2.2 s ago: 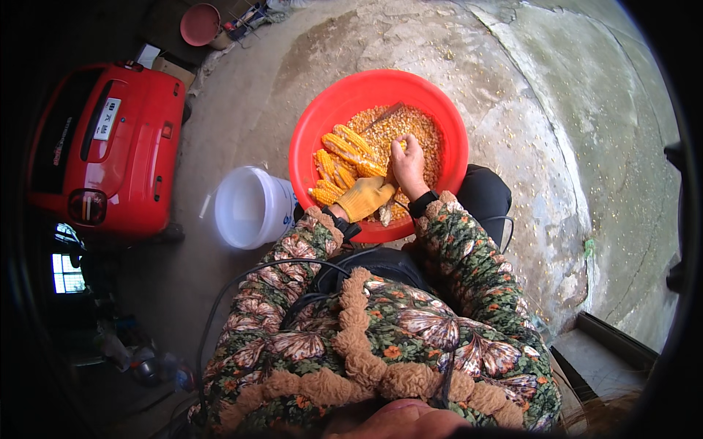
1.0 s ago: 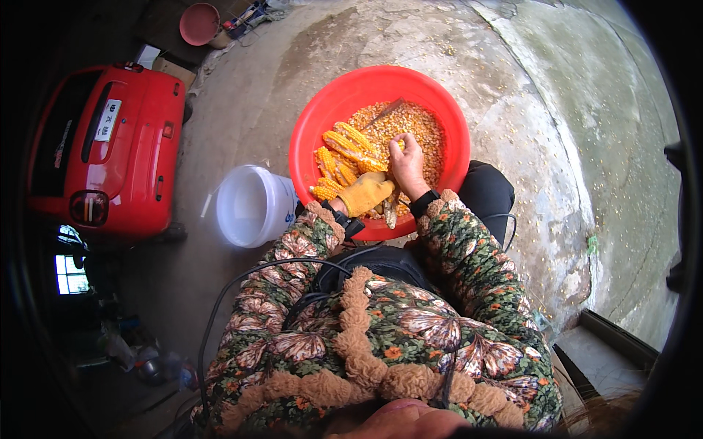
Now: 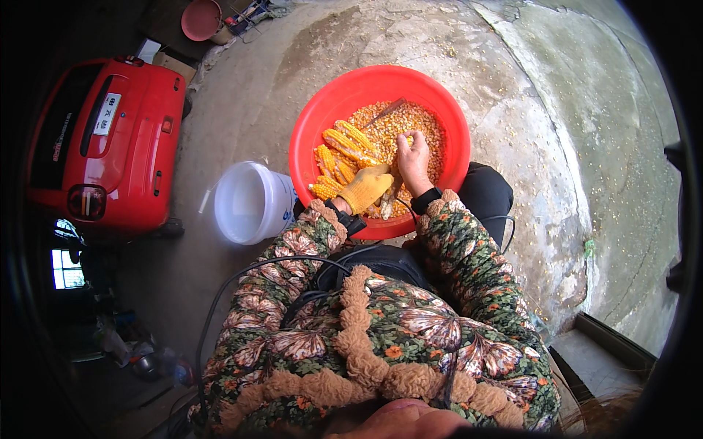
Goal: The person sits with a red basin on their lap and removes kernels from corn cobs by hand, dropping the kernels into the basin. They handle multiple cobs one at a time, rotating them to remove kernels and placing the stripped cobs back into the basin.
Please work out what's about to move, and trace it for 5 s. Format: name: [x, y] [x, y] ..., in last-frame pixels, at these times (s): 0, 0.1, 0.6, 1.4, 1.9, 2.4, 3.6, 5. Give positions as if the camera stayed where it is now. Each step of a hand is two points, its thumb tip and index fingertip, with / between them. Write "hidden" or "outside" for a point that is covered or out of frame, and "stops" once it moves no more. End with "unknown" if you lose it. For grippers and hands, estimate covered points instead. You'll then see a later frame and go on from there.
partly shelled corn cob: [398, 173] [395, 172] [399, 172] [398, 169] [395, 169] [367, 127] [384, 148] [385, 158]
left hand: [390, 186]/[391, 183] [390, 186]/[388, 184] [388, 187]/[386, 183] [393, 190]/[394, 186] [390, 192]/[391, 185] [368, 155]/[374, 148] [379, 168]/[380, 158] [380, 181]/[382, 177]
right hand: [399, 134]/[404, 136] [396, 139]/[401, 140] [402, 136]/[406, 137] [403, 133]/[409, 134] [399, 138]/[405, 135] [370, 232]/[309, 173] [402, 134]/[393, 131] [400, 135]/[396, 147]

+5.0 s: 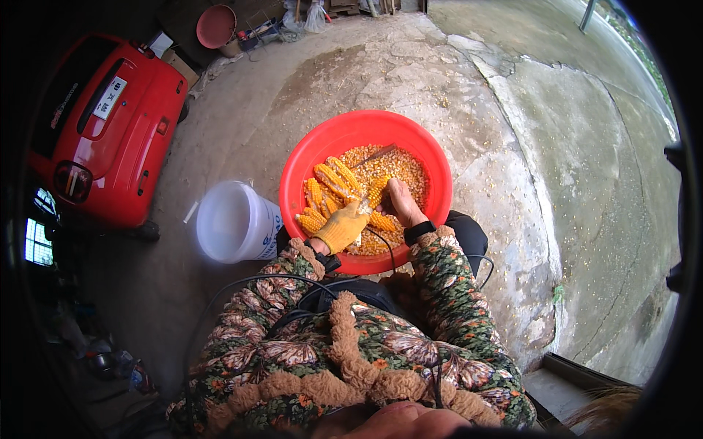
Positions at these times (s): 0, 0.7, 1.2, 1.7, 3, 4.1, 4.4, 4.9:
left hand: [364, 220]/[366, 217] [363, 208]/[360, 201] [366, 208]/[369, 208] [364, 208]/[371, 214] [362, 223]/[367, 217] [366, 209]/[365, 204] [367, 210]/[368, 203] [364, 206]/[365, 198]
right hand: [388, 178]/[383, 190] [380, 182]/[374, 190] [377, 185]/[374, 191] [377, 177]/[373, 193] [358, 191]/[367, 181] [377, 178]/[373, 182] [377, 177]/[377, 186] [383, 176]/[379, 189]

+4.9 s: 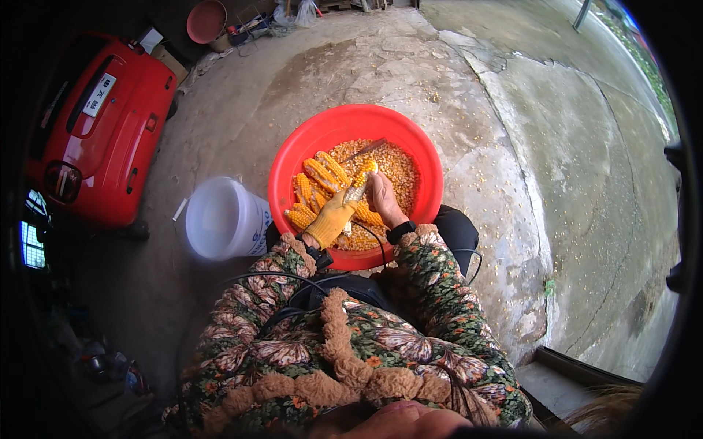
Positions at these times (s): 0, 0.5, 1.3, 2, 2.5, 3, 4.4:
left hand: [354, 201]/[355, 193] [358, 206]/[358, 201] [352, 208]/[345, 189] stops
right hand: [373, 170]/[369, 183] [379, 167]/[378, 186] [378, 172]/[377, 184] [379, 176]/[377, 195] [380, 178]/[377, 187] [374, 176]/[370, 184] [373, 178]/[375, 190]

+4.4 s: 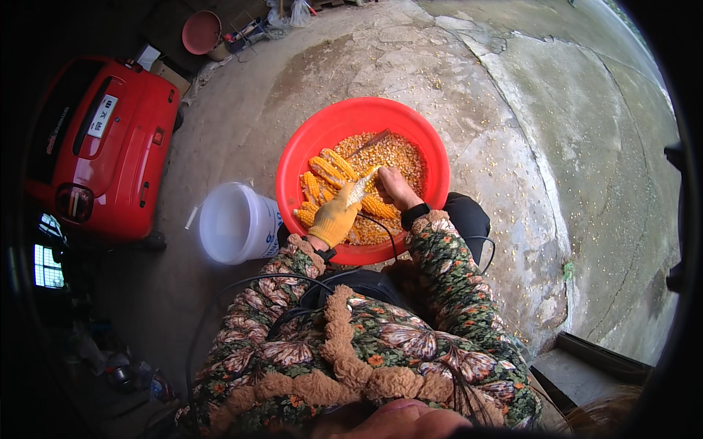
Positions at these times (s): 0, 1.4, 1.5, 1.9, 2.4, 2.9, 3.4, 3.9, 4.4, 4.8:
right hand: [378, 170]/[382, 183] [366, 167]/[373, 184] [365, 169]/[371, 186] [367, 167]/[370, 186] [361, 173]/[363, 187] [359, 176]/[360, 190] [381, 163]/[374, 165] [383, 162]/[375, 169] [384, 162]/[387, 176] [381, 165]/[386, 176]

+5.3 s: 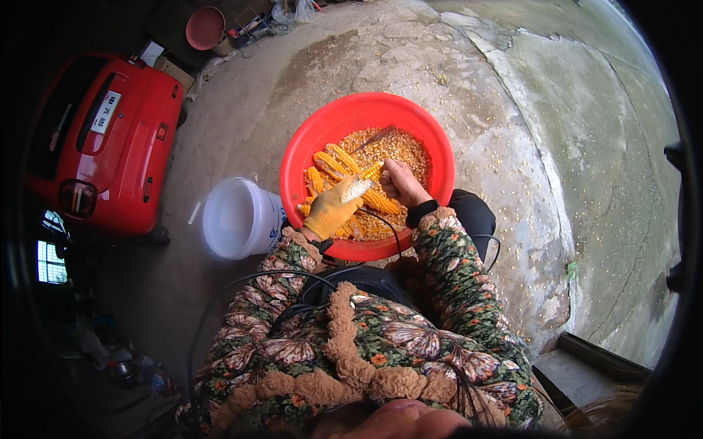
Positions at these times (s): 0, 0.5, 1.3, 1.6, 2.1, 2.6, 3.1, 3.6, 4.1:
partly shelled corn cob: [359, 187] [359, 190] [353, 194] [354, 194] [345, 186] [346, 190] [352, 198] [364, 205] [360, 189]
left hand: [359, 202]/[353, 176] [357, 203]/[354, 179] [354, 205]/[354, 188] [352, 204]/[353, 187] [344, 196]/[346, 184] [350, 199]/[346, 179] [357, 209]/[354, 189] [369, 218]/[366, 198] [363, 192]/[359, 180]
right hand: [384, 160]/[386, 171] [382, 168]/[389, 174] [372, 169]/[370, 179] [376, 165]/[379, 187] [373, 163]/[373, 182] [374, 162]/[368, 167] [361, 178]/[367, 190] [372, 168]/[378, 187] [374, 163]/[373, 179]

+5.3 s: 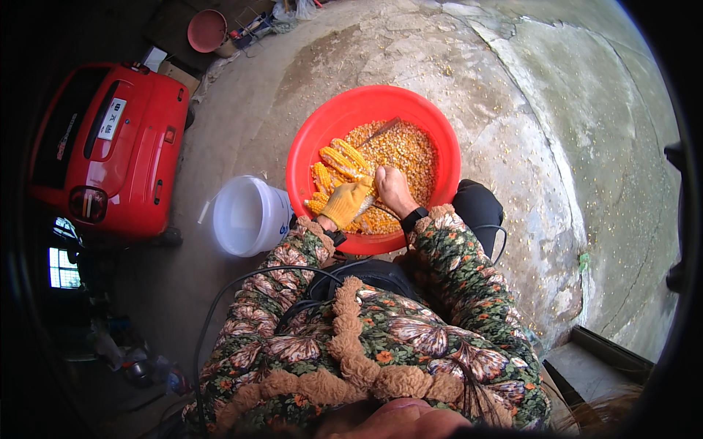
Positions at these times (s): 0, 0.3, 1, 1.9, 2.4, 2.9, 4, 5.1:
partly shelled corn cob: [368, 198] [368, 200] [368, 182] [366, 178] [365, 178] [366, 178] [363, 177] [360, 176]
right hand: [378, 169]/[379, 180] [375, 171]/[378, 182] [383, 162]/[374, 168] [373, 177]/[371, 180] [374, 171]/[375, 181] [380, 166]/[378, 177] [374, 170]/[374, 179] [365, 175]/[361, 181]

